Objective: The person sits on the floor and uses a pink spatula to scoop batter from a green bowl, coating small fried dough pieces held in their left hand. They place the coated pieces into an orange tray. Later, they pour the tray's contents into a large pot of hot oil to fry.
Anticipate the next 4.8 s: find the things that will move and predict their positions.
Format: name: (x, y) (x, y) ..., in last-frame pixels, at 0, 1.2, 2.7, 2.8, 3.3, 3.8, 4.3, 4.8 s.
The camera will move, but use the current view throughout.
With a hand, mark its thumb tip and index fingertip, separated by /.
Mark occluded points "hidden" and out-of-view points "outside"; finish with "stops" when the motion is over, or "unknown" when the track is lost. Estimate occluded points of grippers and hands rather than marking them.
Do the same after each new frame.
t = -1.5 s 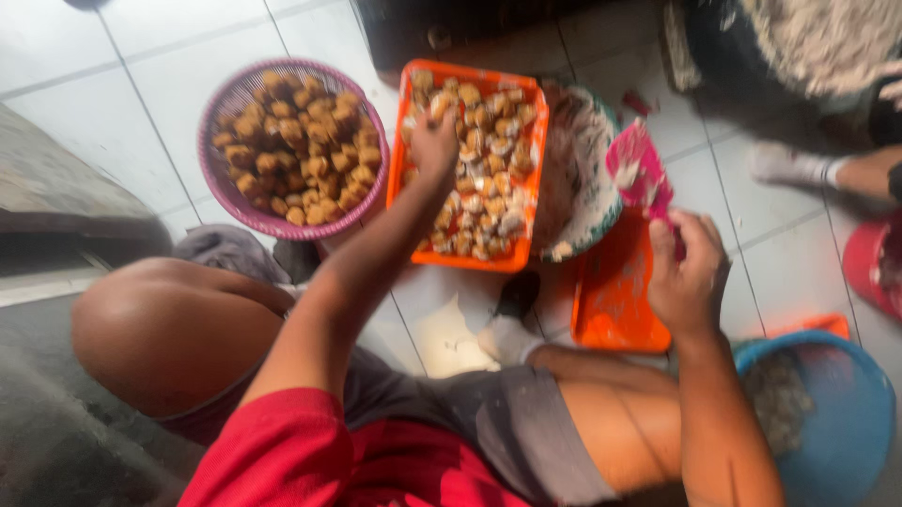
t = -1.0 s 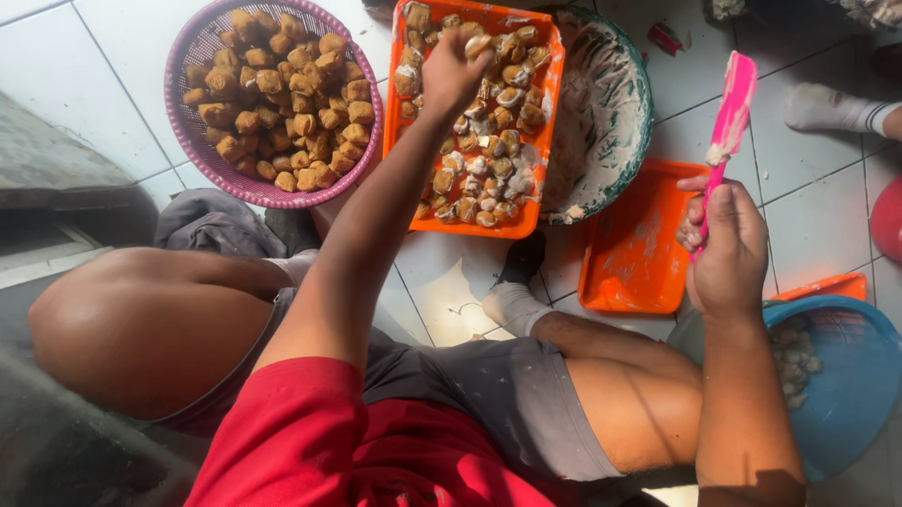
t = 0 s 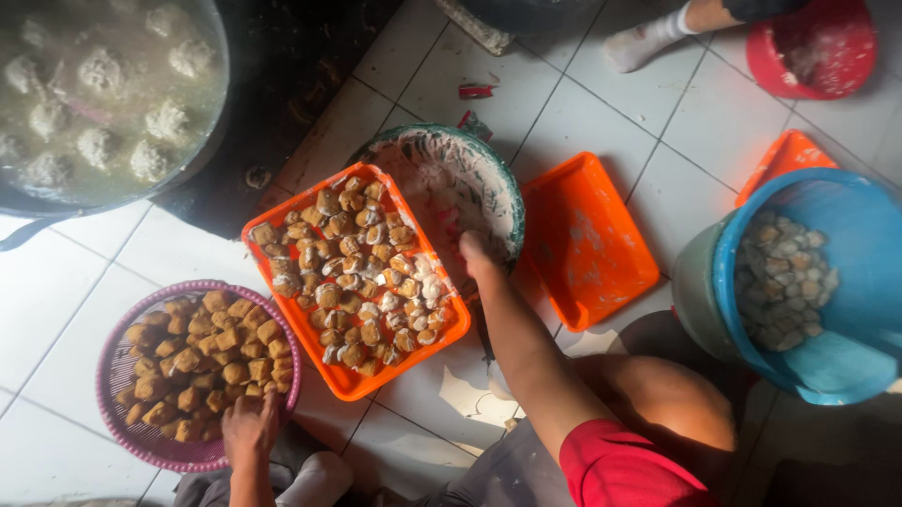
pink spatula: (454, 225) (489, 201) (429, 256) (439, 268) (477, 307) (470, 335) (464, 337) (518, 290)
fried dough piece: hidden (234, 405) (426, 309) (428, 324) (419, 333) (418, 350) (418, 371) (374, 350)
left hand: (274, 384)/(255, 398) (254, 405)/(251, 404) (418, 315)/(409, 302) (426, 334)/(418, 316) (419, 343)/(423, 339) (408, 369)/(414, 348) (426, 411)/(403, 357) (381, 346)/(389, 345)
right hand: (453, 228)/(452, 230) (506, 213)/(499, 220) (425, 326)/(424, 310) (443, 320)/(434, 319) (494, 338)/(474, 348) (503, 358)/(497, 356) (485, 367)/(484, 354) (536, 324)/(522, 323)

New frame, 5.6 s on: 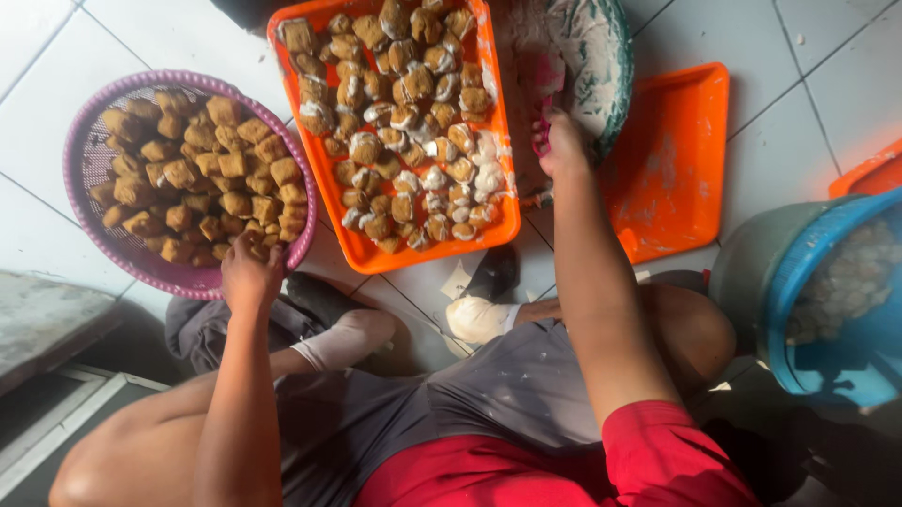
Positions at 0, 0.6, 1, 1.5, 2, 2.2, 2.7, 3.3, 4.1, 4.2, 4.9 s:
pink spatula: (541, 92) (564, 11) (612, 122) (600, 294) (486, 403) (468, 488) (488, 392) (545, 232) (537, 287) stops
deep orange tray: (397, 127) (397, 127) (397, 127) (397, 127) (397, 127) (397, 127) (397, 127) (397, 127) (434, 155) (445, 160) (449, 171)
fried dough piece: hidden (244, 241) (424, 184) (502, 267) (441, 254) (487, 293) (435, 243) hidden hidden hidden hidden
left hand: (276, 246)/(246, 233) (248, 247)/(249, 235) (423, 195)/(429, 184) (502, 274)/(508, 246) (455, 246)/(451, 224) (471, 337)/(450, 249) (460, 263)/(407, 206) (300, 137)/(251, 117) (240, 341)/(195, 303) (292, 341)/(253, 306) (246, 326)/(206, 299)
right hand: (545, 105)/(540, 104) (551, 57)/(539, 56) (550, 142)/(553, 148) (509, 270)/(532, 235) (537, 272)/(505, 278) (540, 295)/(522, 276) (550, 273)/(562, 251) (565, 199)/(553, 187) (456, 263)/(451, 255) (458, 258)/(451, 250) (491, 266)/(479, 231)

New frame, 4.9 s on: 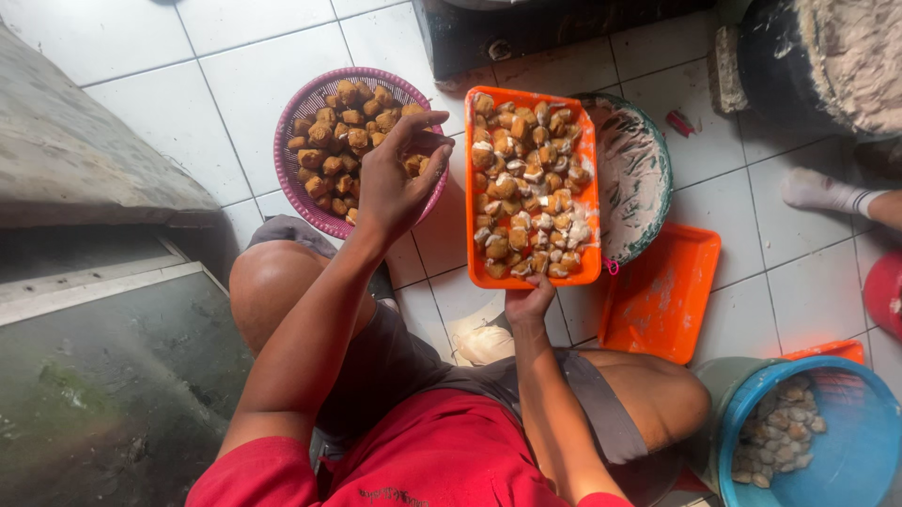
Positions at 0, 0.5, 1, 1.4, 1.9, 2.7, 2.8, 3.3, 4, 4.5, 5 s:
deep orange tray: (533, 187) (606, 197) (710, 195) (711, 214) (699, 210) (622, 200) (621, 202) (610, 204) (597, 225) (583, 214) (556, 188)
left hand: (447, 151)/(440, 117) (423, 159)/(417, 128) (427, 158)/(424, 132) (431, 157)/(428, 130) (437, 163)/(438, 137) (444, 173)/(411, 93) (446, 174)/(411, 92) (451, 177)/(426, 97) (452, 26)/outside (389, 259)/(396, 233) (396, 249)/(396, 219)
right hand: (530, 273)/(529, 245) (596, 310)/(596, 272) (680, 329)/(684, 281) (682, 336)/(691, 295) (678, 333)/(685, 291) (625, 318)/(628, 273) (622, 320)/(624, 277) (615, 318)/(614, 280) (605, 336)/(605, 299) (593, 324)/(593, 301) (584, 306)/(583, 272)

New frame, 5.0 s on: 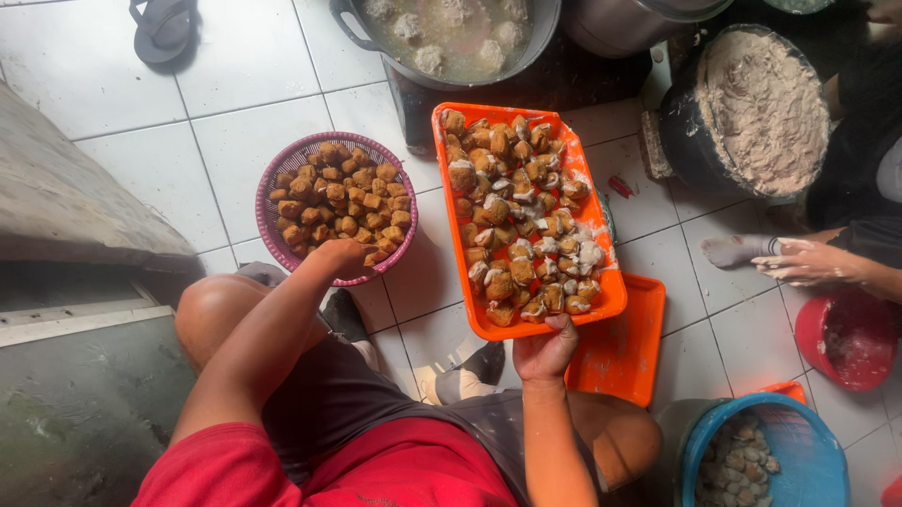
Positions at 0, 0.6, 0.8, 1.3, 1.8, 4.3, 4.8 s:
deep orange tray: (524, 221) (557, 201) (583, 145) (578, 45) (553, 6) hidden hidden
left hand: (374, 276)/(376, 250) (390, 275)/(392, 251) (407, 273)/(414, 241) (433, 262)/(438, 231) (431, 258)/(435, 226) (430, 265)/(437, 228) (430, 266)/(439, 229)
right hand: (550, 318)/(548, 288) (577, 299)/(580, 266) (612, 245)/(608, 209) (630, 141)/(620, 98) (608, 81)/(601, 44) unknown

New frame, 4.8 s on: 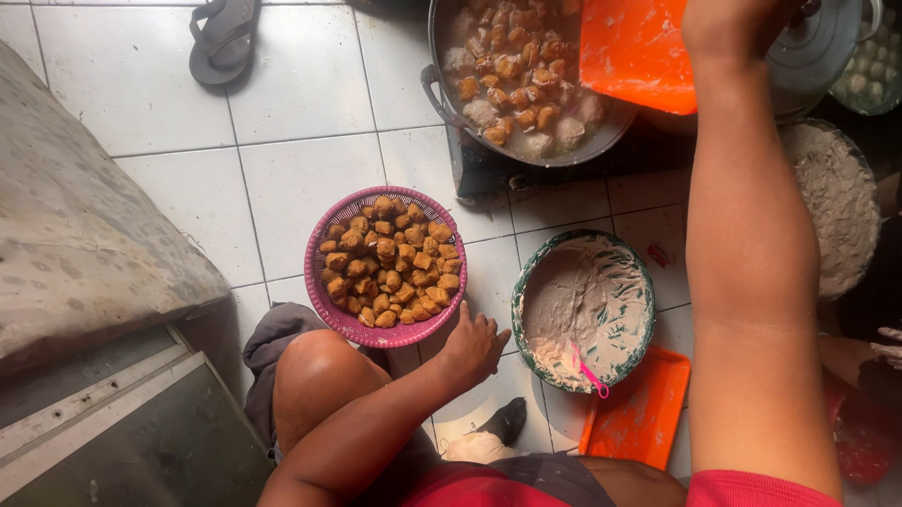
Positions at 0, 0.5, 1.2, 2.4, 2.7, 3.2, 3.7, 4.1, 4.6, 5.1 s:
deep orange tray: hidden hidden (709, 356) (583, 321) (569, 318) (557, 329) (557, 329) (531, 309) (516, 298) (494, 298)
pink basket of fried pieces: (385, 266) (385, 266) (385, 266) (402, 277) (432, 285) (447, 285) (422, 282) stops
left hand: (494, 373)/(505, 329) (487, 378)/(498, 335) (449, 381)/(460, 339) (428, 361)/(441, 345) (439, 373)/(454, 359) (455, 367)/(449, 350) (435, 345)/(428, 328) (426, 343)/(419, 326) (413, 345)/(409, 327) (401, 336)/(399, 328)

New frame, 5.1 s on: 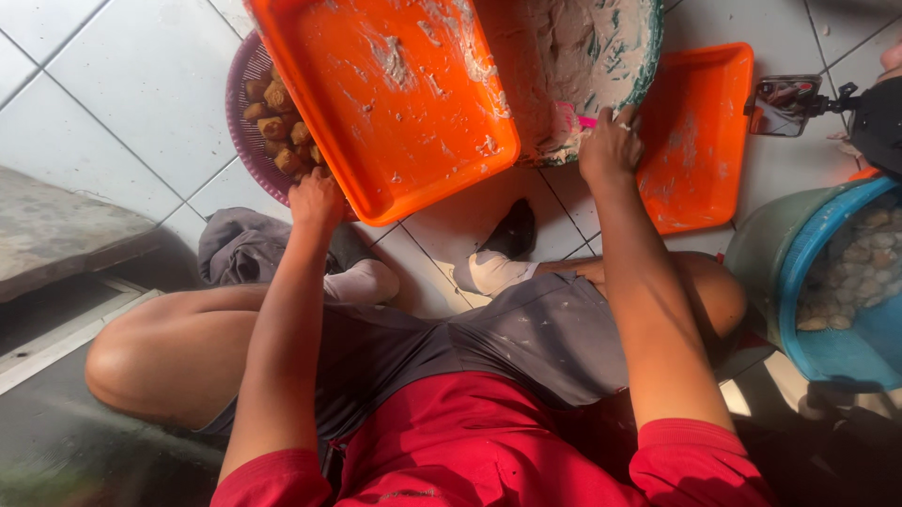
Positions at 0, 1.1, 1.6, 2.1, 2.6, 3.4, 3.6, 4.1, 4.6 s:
pink spatula: (578, 120) (545, 145) (548, 134) hidden hidden (528, 83) (528, 83) (518, 123) hidden
fried dough piece: hidden hidden hidden hidden hidden hidden hidden (271, 209) (341, 205)
left hand: (337, 187)/(335, 180) (329, 180)/(315, 171) (307, 185)/(304, 183) (252, 213)/(253, 214) (253, 194)/(250, 172) (261, 204)/(265, 194) (256, 200)/(259, 192) (267, 209)/(268, 204) (363, 204)/(353, 194)
right hand: (588, 137)/(609, 114) (575, 148)/(555, 140) (558, 136)/(570, 119) outside outside outside outside (513, 133)/(536, 125) (529, 102)/(533, 106)

